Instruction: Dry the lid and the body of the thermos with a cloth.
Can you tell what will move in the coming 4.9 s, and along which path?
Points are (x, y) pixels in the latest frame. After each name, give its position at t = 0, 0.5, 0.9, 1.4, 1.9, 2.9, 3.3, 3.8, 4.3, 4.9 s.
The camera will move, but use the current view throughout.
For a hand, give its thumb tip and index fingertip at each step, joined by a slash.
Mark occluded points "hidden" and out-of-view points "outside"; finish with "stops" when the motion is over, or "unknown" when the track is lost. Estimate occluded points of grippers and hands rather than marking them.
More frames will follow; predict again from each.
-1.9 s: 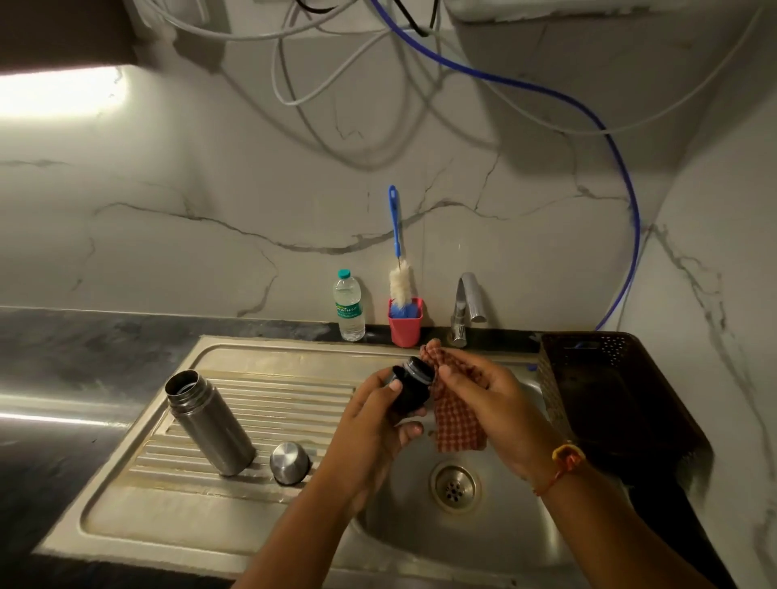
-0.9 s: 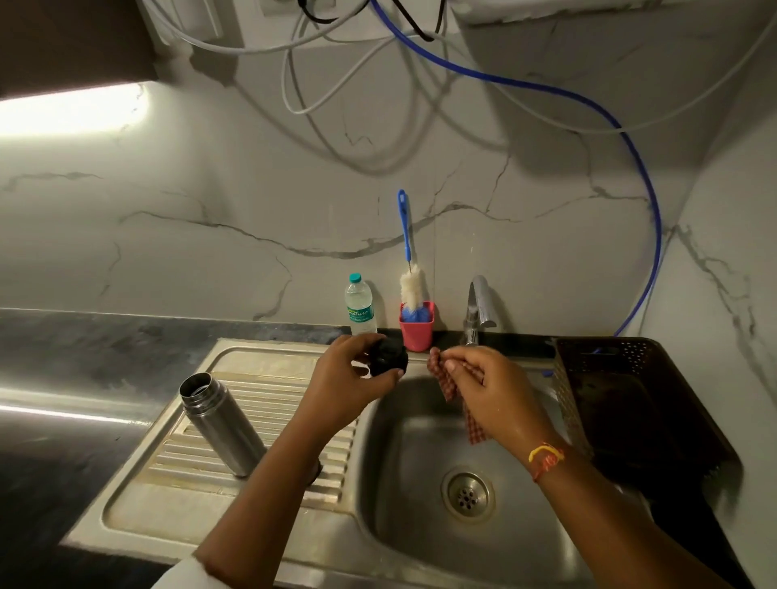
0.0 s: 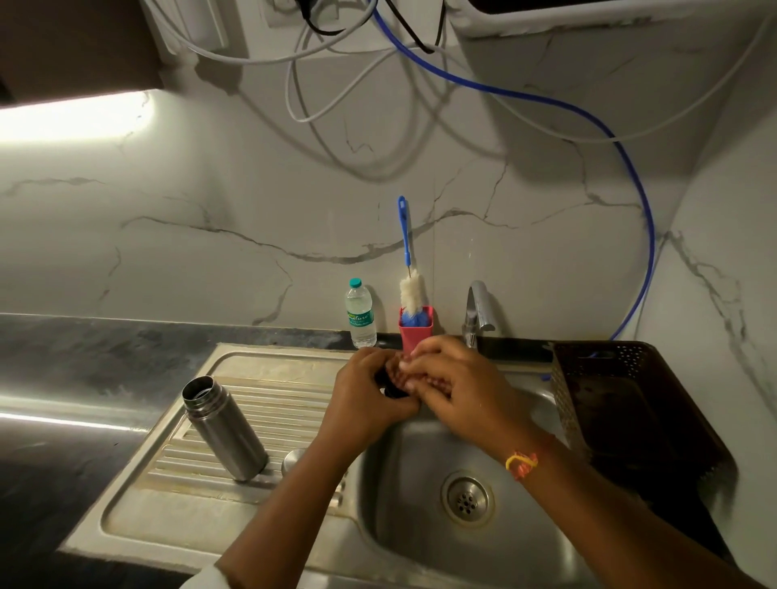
black thermos stopper lid: (392, 380) (403, 374) (403, 368) (406, 357) (392, 379) (388, 343) (404, 345) (394, 344) (383, 343) (404, 343)
red checkered cloth: (415, 378) (439, 380) (450, 401) (448, 382) (428, 368) (422, 365) (441, 370) (404, 329) (407, 342) (469, 371)
left hand: (423, 398)/(410, 362) (403, 372)/(413, 357) (422, 387)/(411, 344) (394, 355)/(401, 342) (376, 342)/(411, 343) (402, 343)/(398, 340) (386, 342)/(400, 341) (394, 338)/(409, 334) (387, 348)/(384, 335) (393, 350)/(398, 325)
right hand: (409, 383)/(403, 363) (423, 359)/(414, 343) (420, 352)/(423, 347) (429, 342)/(424, 323) (402, 371)/(390, 342) (410, 348)/(412, 314) (425, 338)/(421, 308) (410, 359)/(409, 325) (419, 388)/(412, 345) (442, 328)/(423, 322)

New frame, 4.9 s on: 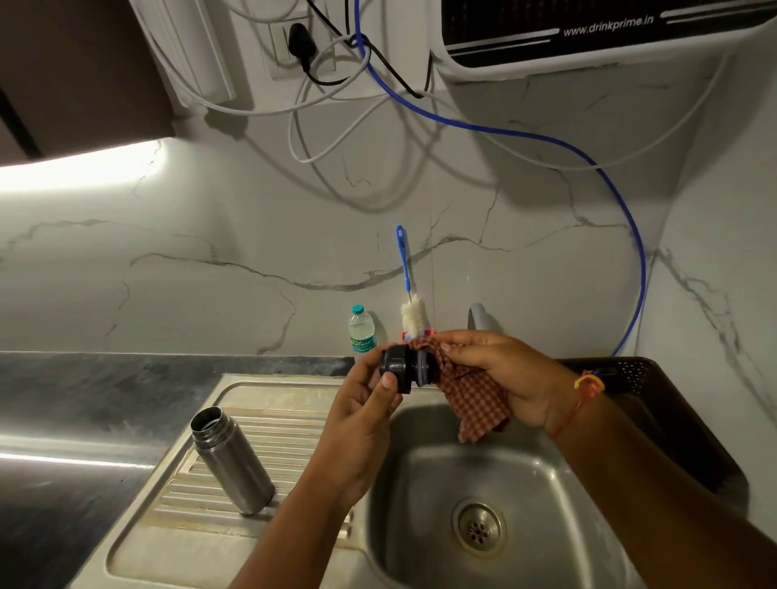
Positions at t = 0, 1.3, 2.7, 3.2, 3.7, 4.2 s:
black thermos stopper lid: (407, 367) (401, 376) (400, 370) (391, 377) (391, 384) (367, 397)
red checkered cloth: (471, 392) (458, 403) (454, 400) (447, 401) (444, 416) (383, 385)
left hand: (397, 374)/(401, 350) (394, 392)/(398, 367) (400, 392)/(389, 354) (396, 402)/(385, 363) (387, 397)/(386, 374) (365, 381)/(377, 383)
right hand: (443, 351)/(425, 346) (430, 361)/(420, 375) (428, 354)/(416, 371) (429, 367)/(416, 381) (414, 360)/(406, 371) (384, 404)/(379, 380)

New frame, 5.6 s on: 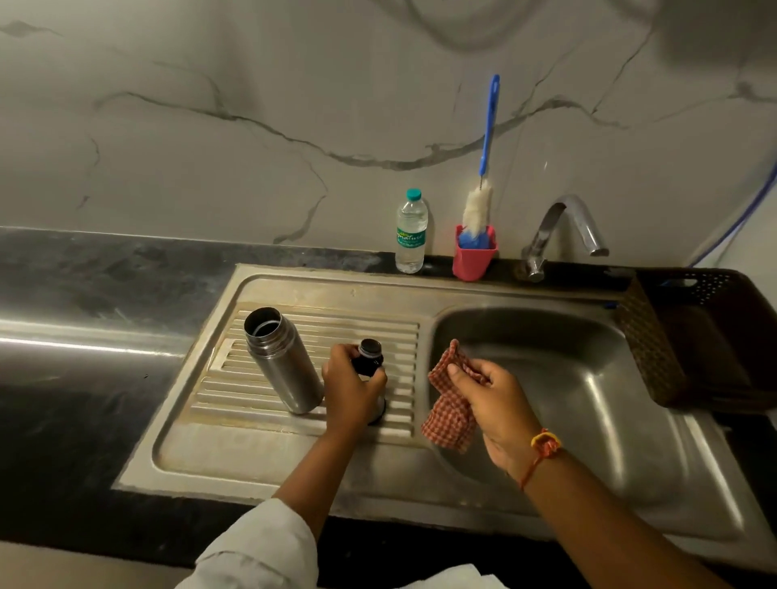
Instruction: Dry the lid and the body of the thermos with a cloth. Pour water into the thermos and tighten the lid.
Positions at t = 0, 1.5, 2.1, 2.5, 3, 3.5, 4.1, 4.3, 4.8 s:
red checkered cloth: (452, 401) (682, 375) outside (718, 346) (746, 350) hidden hidden hidden hidden
clear plastic water bottle: (412, 234) (412, 234) (412, 234) (412, 234) (412, 234) (412, 234) (409, 253) (424, 269) (456, 312)
teal bottle cap: (414, 194) (414, 194) (414, 194) (414, 194) (414, 194) (414, 194) (411, 230) (432, 226) (483, 249)
left hand: (380, 374)/(360, 354) (645, 350)/(642, 352) (693, 344)/(673, 319) (659, 361)/(639, 330) (545, 324)/(515, 286) (408, 291)/(379, 275) (400, 288)/(372, 267) (429, 286)/(390, 258) (505, 313)/(455, 275)
right hand: (451, 367)/(450, 360) (713, 364)/(704, 355) (771, 314)/(746, 304) (698, 358)/(682, 348) (576, 304)/(573, 286) (418, 235)/(423, 193) (405, 235)/(412, 220) (415, 231)/(429, 223) (457, 246)/(489, 245)

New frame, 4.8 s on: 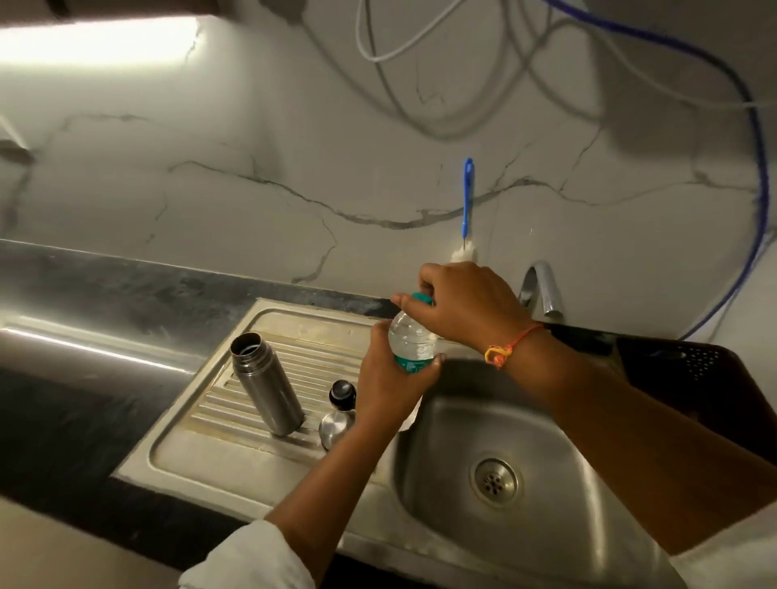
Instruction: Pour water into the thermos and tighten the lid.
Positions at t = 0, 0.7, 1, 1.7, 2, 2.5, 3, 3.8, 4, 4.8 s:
clear plastic water bottle: (412, 355) (332, 408) (278, 399) (201, 385) (198, 377) (206, 366) (207, 361) (202, 354) (200, 353) (194, 349)
teal bottle cap: (421, 300) (337, 333) (273, 325) (224, 313) hidden hidden hidden hidden hidden hidden
left hand: (445, 359)/(403, 321) (364, 417)/(338, 371) (304, 407)/(282, 361) (209, 396)/(201, 345) (202, 395)/(199, 344) (202, 389)/(206, 334) (198, 389)/(208, 334) (189, 381)/(204, 322) (188, 379)/(204, 320) (181, 376)/(201, 316)
right hand: (394, 295)/(428, 297) (302, 338)/(342, 345) (267, 331)/(254, 318) (219, 321)/(215, 309) (263, 356)/(263, 346) (275, 405)/(275, 394) (286, 422)/(286, 412) (290, 439)/(290, 427) (290, 441)/(290, 430) (294, 449)/(292, 438)

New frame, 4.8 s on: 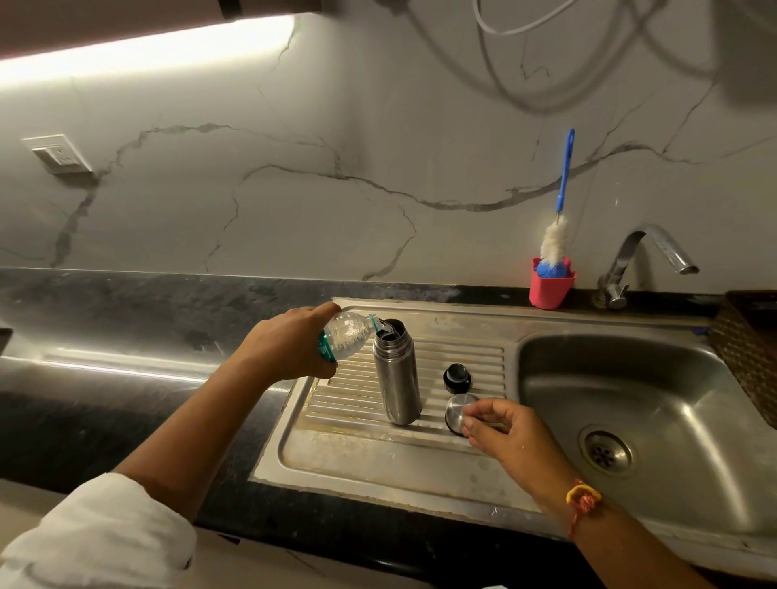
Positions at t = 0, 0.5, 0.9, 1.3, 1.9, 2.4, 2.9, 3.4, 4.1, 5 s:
clear plastic water bottle: (323, 342) (319, 341) (318, 337) (314, 334) (309, 332) (306, 327) (304, 316) (304, 303) (312, 296) (309, 296)
left hand: (334, 366)/(340, 306) (331, 364)/(336, 304) (330, 361)/(338, 301) (326, 356)/(337, 296) (323, 350)/(337, 292) (321, 346)/(336, 287) (320, 335)/(341, 278) (323, 320)/(350, 267) (333, 306)/(368, 267) (331, 314)/(358, 265)
right hand: (466, 425)/(462, 414) (465, 427)/(461, 416) (465, 426)/(462, 415) (463, 425)/(461, 414) (461, 427)/(458, 415) (459, 431)/(456, 420) (458, 433)/(456, 422) (455, 433)/(453, 422) (459, 432)/(457, 420) (501, 426)/(496, 420)

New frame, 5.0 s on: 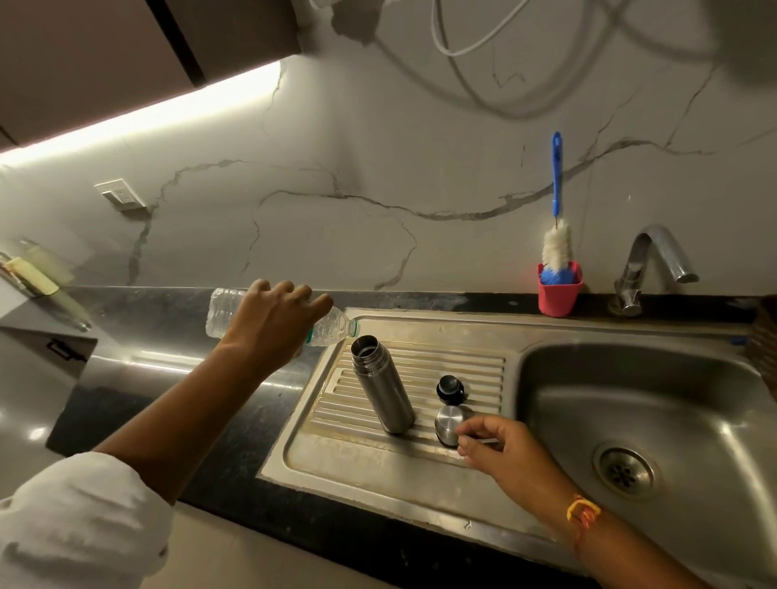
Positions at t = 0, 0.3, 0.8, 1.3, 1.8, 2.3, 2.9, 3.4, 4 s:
clear plastic water bottle: (282, 319) (311, 330) (436, 398) (463, 414) (473, 402) (497, 385) (506, 293) (503, 274) (501, 276)
teal bottle cap: hidden (460, 404) (462, 342) (502, 369) (510, 361) (518, 307) (526, 260) (507, 240) (501, 239)
left hand: (304, 334)/(326, 289) (340, 351)/(313, 302) (472, 415)/(437, 359) (492, 443)/(478, 380) (500, 433)/(478, 368) (522, 406)/(488, 344) (505, 353)/(459, 312) (484, 353)/(451, 322) (484, 351)/(453, 321)
right hand: (460, 444)/(454, 437) (454, 408)/(456, 393) (461, 358)/(452, 329) (513, 373)/(481, 352) (497, 364)/(508, 367) (512, 336)/(534, 368) (508, 268)/(520, 258) (495, 246)/(512, 236) (492, 248)/(515, 233)

